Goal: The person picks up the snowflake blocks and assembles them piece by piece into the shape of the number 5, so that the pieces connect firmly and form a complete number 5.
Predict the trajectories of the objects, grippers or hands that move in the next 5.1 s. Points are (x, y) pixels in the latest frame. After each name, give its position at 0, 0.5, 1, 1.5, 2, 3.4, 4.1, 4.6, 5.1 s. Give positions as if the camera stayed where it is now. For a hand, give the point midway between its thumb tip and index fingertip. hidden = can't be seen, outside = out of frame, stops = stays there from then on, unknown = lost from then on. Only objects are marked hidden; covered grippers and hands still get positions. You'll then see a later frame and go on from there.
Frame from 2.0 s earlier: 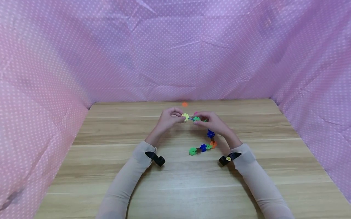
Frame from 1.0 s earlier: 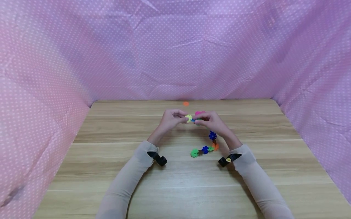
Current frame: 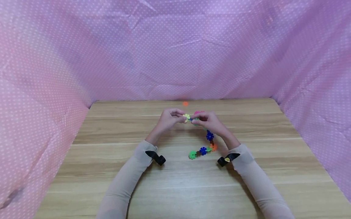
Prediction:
multicolored snowflake block chain: (210, 136) (203, 131) (201, 133) (199, 134) (199, 134) (201, 134) (197, 130) stops
left hand: (185, 117) (177, 113) (187, 120) (188, 125) (188, 125) (186, 124) (186, 122) (188, 122) (189, 122)

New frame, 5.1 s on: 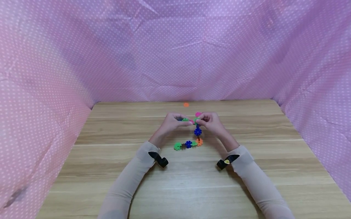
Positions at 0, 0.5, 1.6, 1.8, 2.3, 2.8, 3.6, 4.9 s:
multicolored snowflake block chain: (198, 131) (199, 131) (200, 131) (200, 131) (204, 134) (206, 136) (206, 137) (222, 137)
left hand: (190, 122) (192, 123) (186, 124) (183, 123) (189, 124) (187, 121) (188, 117) (201, 123)
right hand: (195, 121) (196, 121) (198, 122) (197, 120) (190, 121) (192, 122) (192, 121) (209, 120)

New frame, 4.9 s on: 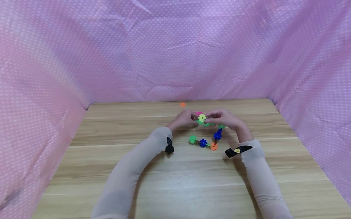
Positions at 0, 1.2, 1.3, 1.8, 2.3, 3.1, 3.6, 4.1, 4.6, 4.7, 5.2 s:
multicolored snowflake block chain: (217, 136) (213, 138) (212, 138) (209, 138) stops
green snowflake block: hidden (192, 114) (191, 115) (188, 115) (187, 115) (186, 118) (186, 119) (189, 116) stops
left hand: (197, 123) (190, 113) (189, 113) (185, 113) (185, 114) (184, 116) (185, 117) stops
right hand: (204, 120) (196, 125) (195, 125) (193, 124) (192, 125) (192, 126) (191, 126) (190, 124) stops

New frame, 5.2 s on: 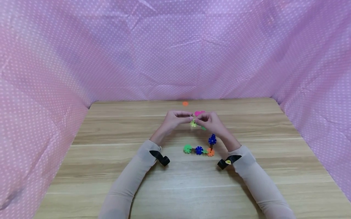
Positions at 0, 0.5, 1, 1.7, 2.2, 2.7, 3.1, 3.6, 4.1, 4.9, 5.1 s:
multicolored snowflake block chain: (212, 141) (211, 143) (196, 147) (175, 146) (176, 148) (176, 148) (175, 149) (175, 149) (175, 149) (172, 148) (171, 148)
green snowflake block: hidden hidden hidden hidden (207, 125) (208, 124) (209, 124) (201, 120) (195, 116) (192, 119) (192, 118)
right hand: (194, 122) (194, 122) (193, 119) (191, 124) (205, 122) (207, 125) (208, 125) (201, 118) (195, 114) (193, 116) (193, 116)

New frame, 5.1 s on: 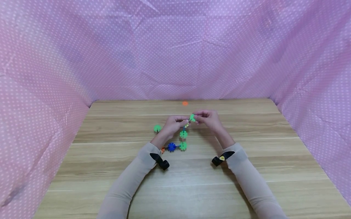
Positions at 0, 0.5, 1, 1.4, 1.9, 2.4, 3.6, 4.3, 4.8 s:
green snowflake block: (192, 117) (191, 117) (189, 114) (187, 114) (187, 115) (187, 115) (185, 114) (185, 115) (183, 117)
yellow snowflake block: (211, 117) (211, 117) (211, 117) (211, 117) (211, 116) (211, 117) (193, 117) (190, 118) (188, 119)
left hand: (188, 120) (189, 117) (186, 116) (185, 116) (185, 115) (184, 115) (182, 113) stops
right hand: (193, 115) (191, 115) (202, 112) (210, 114) (211, 116) (211, 117) (193, 118) (190, 120) (188, 121)

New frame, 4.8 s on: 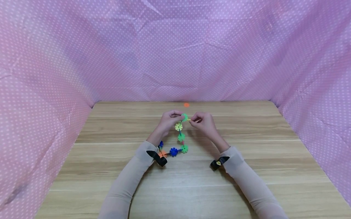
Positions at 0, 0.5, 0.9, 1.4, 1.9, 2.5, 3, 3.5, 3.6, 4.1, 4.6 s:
right hand: (189, 122) (189, 121) (188, 121) (188, 121) (187, 121) (200, 113) (205, 115) (199, 115) (198, 115) (198, 117) (197, 118)

